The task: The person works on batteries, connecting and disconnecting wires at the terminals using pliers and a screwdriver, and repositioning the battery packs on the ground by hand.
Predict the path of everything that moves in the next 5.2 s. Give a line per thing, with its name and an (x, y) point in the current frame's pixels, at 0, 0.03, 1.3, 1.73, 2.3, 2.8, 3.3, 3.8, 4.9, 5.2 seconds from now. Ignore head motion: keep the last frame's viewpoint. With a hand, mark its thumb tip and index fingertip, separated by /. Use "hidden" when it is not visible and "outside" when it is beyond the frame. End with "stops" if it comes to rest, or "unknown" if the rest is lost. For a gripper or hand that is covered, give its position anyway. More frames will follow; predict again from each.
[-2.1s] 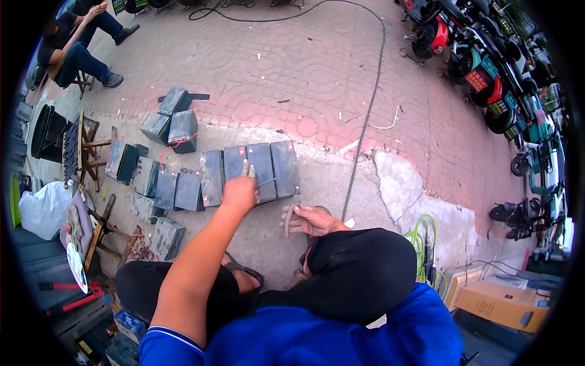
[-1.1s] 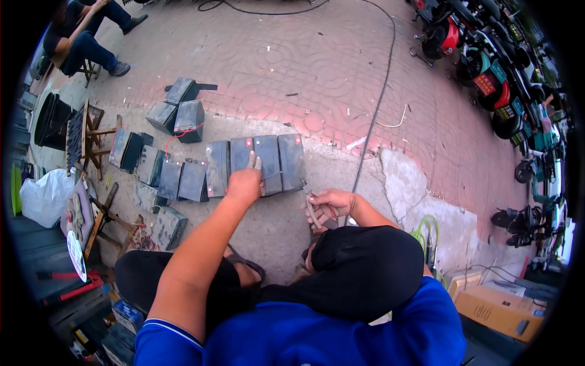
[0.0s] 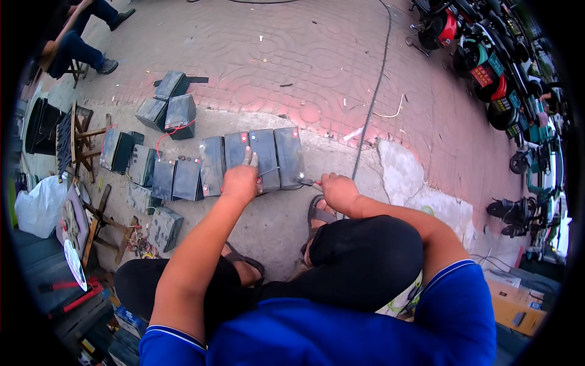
red-handled pliers: (314, 185) (313, 185) (313, 168) (313, 192) (316, 194) (338, 152) (327, 184) (300, 100) (272, 156) (231, 167)
red-handled screwdriver: (261, 175) (260, 175) (257, 181) (260, 175) (259, 174) (253, 171) (248, 176) (239, 186) (149, 267) (157, 262)
left hand: (256, 191)/(253, 156) (256, 192)/(252, 156) (256, 188)/(253, 152) (257, 186)/(255, 152) (257, 188)/(255, 152) (253, 193)/(248, 156) (261, 182)/(258, 149) (258, 142)/(262, 147) (131, 264)/(135, 261) (155, 254)/(156, 252)
right hand: (325, 193)/(328, 186) (325, 193)/(328, 185) (317, 179)/(319, 177) (317, 200)/(322, 195) (321, 189)/(320, 182) (321, 173)/(322, 169) (328, 200)/(331, 199) (304, 135)/(309, 137) (260, 155)/(266, 169) (228, 168)/(234, 181)

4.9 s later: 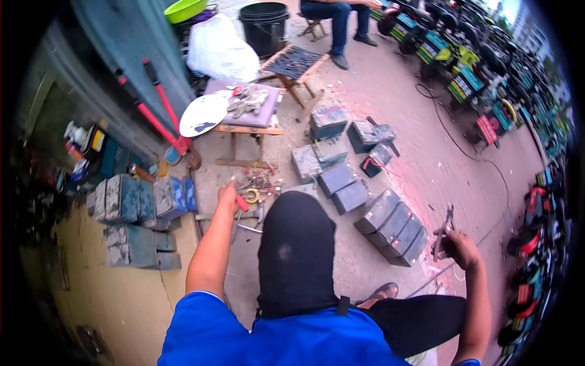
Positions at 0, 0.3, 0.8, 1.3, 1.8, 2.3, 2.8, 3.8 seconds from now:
red-handled pliers: (445, 231) (440, 218) (382, 221) (328, 231) (326, 238) stops
red-handled screwdriver: (240, 201) (255, 207) (281, 217) (308, 227) (340, 215) (322, 207) (323, 208) (316, 204)
left hand: (231, 182)/(234, 184) (247, 199)/(245, 199) (297, 201)/(292, 198) (308, 206)/(317, 214) (308, 205)/(302, 197) (305, 208)/(300, 203) (310, 207)/(303, 203) (309, 208)/(308, 188)
right hand: (447, 225)/(434, 234) (445, 218)/(431, 225) (379, 223)/(373, 235) (323, 234)/(332, 231) (336, 217)/(339, 208) (324, 211)/(324, 206) (324, 212)/(325, 207) (330, 210)/(333, 211)

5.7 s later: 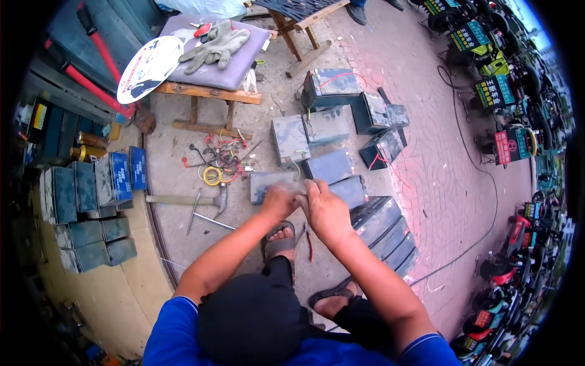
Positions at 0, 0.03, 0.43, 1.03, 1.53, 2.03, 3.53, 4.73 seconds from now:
red-handled screwdriver: (303, 194) (304, 194) (300, 192) (297, 186) (307, 189) (328, 195) (329, 186) (304, 179)
left hand: (299, 201)/(304, 195) (300, 199)/(304, 195) (296, 201)/(300, 194) (293, 203)/(295, 194) (287, 188)/(289, 182) (282, 219)/(288, 212) (299, 177)/(289, 167) (296, 184)/(297, 175)
right hand: (302, 200)/(309, 185) (301, 200)/(309, 185) (295, 199)/(305, 189) (307, 203)/(302, 194) (319, 202)/(314, 196) (340, 201)/(344, 195) (330, 192)/(339, 187) (306, 177)/(311, 175)

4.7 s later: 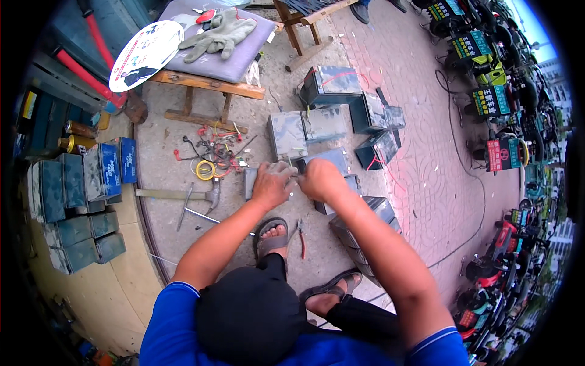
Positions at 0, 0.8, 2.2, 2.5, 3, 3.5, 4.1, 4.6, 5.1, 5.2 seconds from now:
red-handled screwdriver: (300, 178) hidden hidden hidden hidden hidden hidden hidden (334, 180) (331, 177)
left hand: (291, 182)/(293, 173) (290, 185)/(294, 176) (274, 158)/(275, 154) (258, 156)/(260, 156) (258, 155)/(262, 154) (263, 157)/(266, 162) (264, 156)/(267, 162) (263, 158)/(265, 158) stops
right hand: (303, 176)/(308, 174) (294, 181)/(298, 180) (274, 150)/(284, 149) (269, 149)/(272, 144) (268, 153)/(271, 146) (267, 156)/(272, 146) (271, 154)/(275, 147) (277, 158)/(278, 156) (334, 180)/(339, 175) (329, 177)/(334, 172)

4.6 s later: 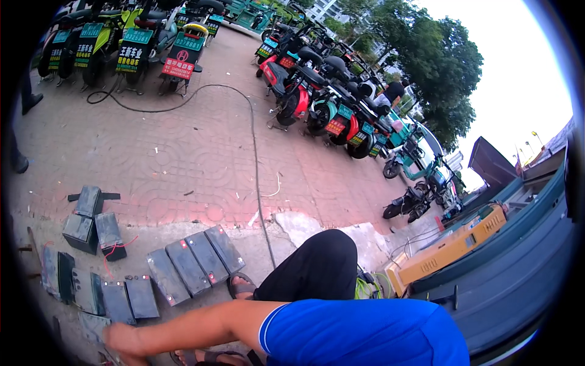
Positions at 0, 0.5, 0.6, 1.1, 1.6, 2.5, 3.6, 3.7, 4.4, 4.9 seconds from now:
red-handled screwdriver: hidden (122, 319) (119, 321) (110, 325) (110, 331) (115, 331) hidden hidden hidden hidden
left hand: (124, 341)/(124, 339) (124, 351)/(120, 348) (121, 348)/(118, 346) (124, 327)/(115, 339) (122, 328)/(113, 340) (126, 329)/(96, 325) (118, 335)/(104, 321) (123, 331)/(111, 316) (116, 332)/(105, 326) (110, 334)/(109, 333)
right hand: (116, 344)/(115, 343) (121, 320)/(117, 313) (120, 322)/(115, 316) (112, 327)/(108, 323) (113, 332)/(108, 327) (119, 331)/(115, 324) (92, 351)/(85, 337) (90, 346)/(85, 333) (95, 352)/(93, 342) (106, 343)/(98, 338)

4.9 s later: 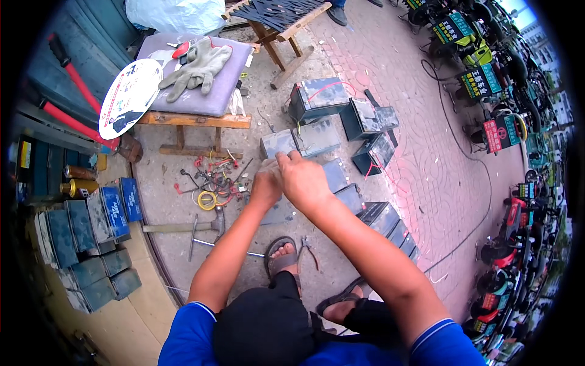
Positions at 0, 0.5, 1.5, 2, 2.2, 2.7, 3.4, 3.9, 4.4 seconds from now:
red-handled screwdriver: hidden hidden (342, 149) (320, 169) (316, 169) (310, 167) (293, 162) hidden hidden
dusty grey battery: (279, 145) (279, 145) (279, 145) (279, 145) (279, 145) (279, 145) (279, 145) (280, 144) (270, 161)
left hand: (287, 171)/(286, 170) (284, 178)/(279, 174) (228, 179)/(227, 169) (299, 173)/(301, 161) (298, 174)/(299, 165) (299, 174)/(303, 168) (295, 172)/(299, 167) (321, 177)/(331, 157) (320, 176)/(318, 154)
right hand: (283, 171)/(283, 159) (279, 175)/(282, 165) (343, 151)/(347, 142) (322, 173)/(325, 165) (321, 172)/(323, 166) (315, 169)/(317, 167) (304, 174)/(299, 172) (294, 159)/(308, 138) (294, 164)/(298, 143)

